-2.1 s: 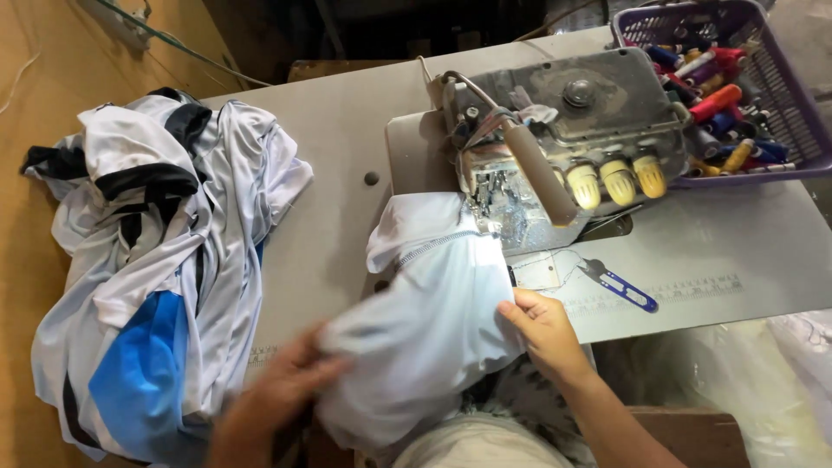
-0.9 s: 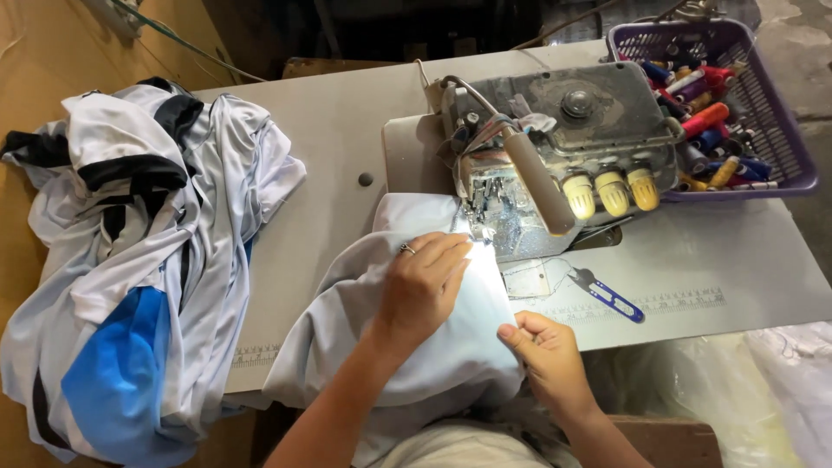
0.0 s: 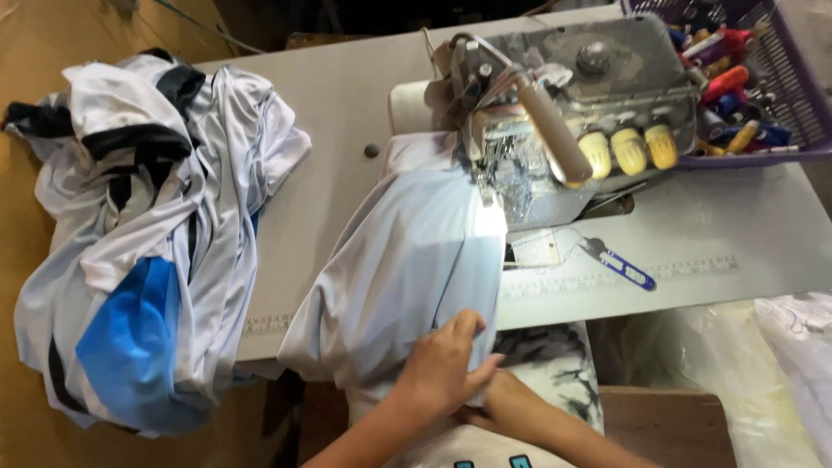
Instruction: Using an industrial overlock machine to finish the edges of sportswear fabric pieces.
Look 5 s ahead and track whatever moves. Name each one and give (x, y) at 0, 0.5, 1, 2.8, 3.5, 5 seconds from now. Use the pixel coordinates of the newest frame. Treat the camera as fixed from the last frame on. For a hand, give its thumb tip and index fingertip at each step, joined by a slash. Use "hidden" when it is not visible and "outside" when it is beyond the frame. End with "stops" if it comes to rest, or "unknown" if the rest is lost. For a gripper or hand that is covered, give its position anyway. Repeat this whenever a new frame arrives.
pale blue-white jersey fabric piece: (403, 279) (378, 280) (281, 331) (183, 219) (143, 262) (415, 253)
left hand: (490, 355)/(473, 330) (294, 454)/(304, 445) (180, 465)/(154, 458) unknown
right hand: (446, 410)/(443, 402) outside outside (379, 223)/(375, 174) (373, 221)/(374, 192) (508, 319)/(499, 323)

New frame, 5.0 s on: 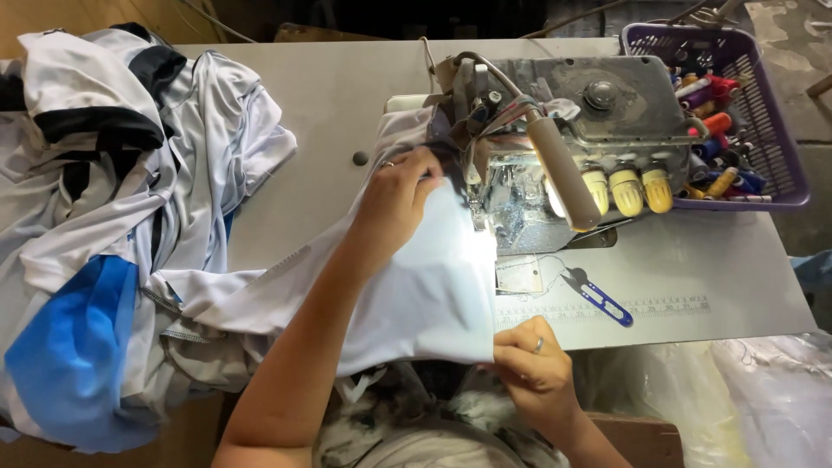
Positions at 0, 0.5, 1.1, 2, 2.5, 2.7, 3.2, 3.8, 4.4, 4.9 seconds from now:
pale blue-white jersey fabric piece: (397, 279) (384, 240) (343, 237) (375, 260) (380, 264) (351, 252) (383, 281) (384, 264) (374, 248) (365, 229)
left hand: (436, 181)/(434, 179) (380, 97)/(383, 101) (461, 448)/(474, 418) (449, 226)/(442, 231) (431, 181)/(432, 168) (484, 307)/(474, 269) (487, 374)/(492, 356) (463, 259)/(459, 243) (454, 194)/(468, 168) (470, 261)/(465, 242)
right hand: (486, 356)/(478, 361) (478, 291)/(489, 301) (499, 294)/(491, 289) (476, 343)/(476, 345) (475, 276)/(481, 284) (491, 281)/(485, 276) (530, 380)/(523, 369) (508, 396)/(489, 398) (506, 306)/(487, 318) (499, 289)/(489, 295)

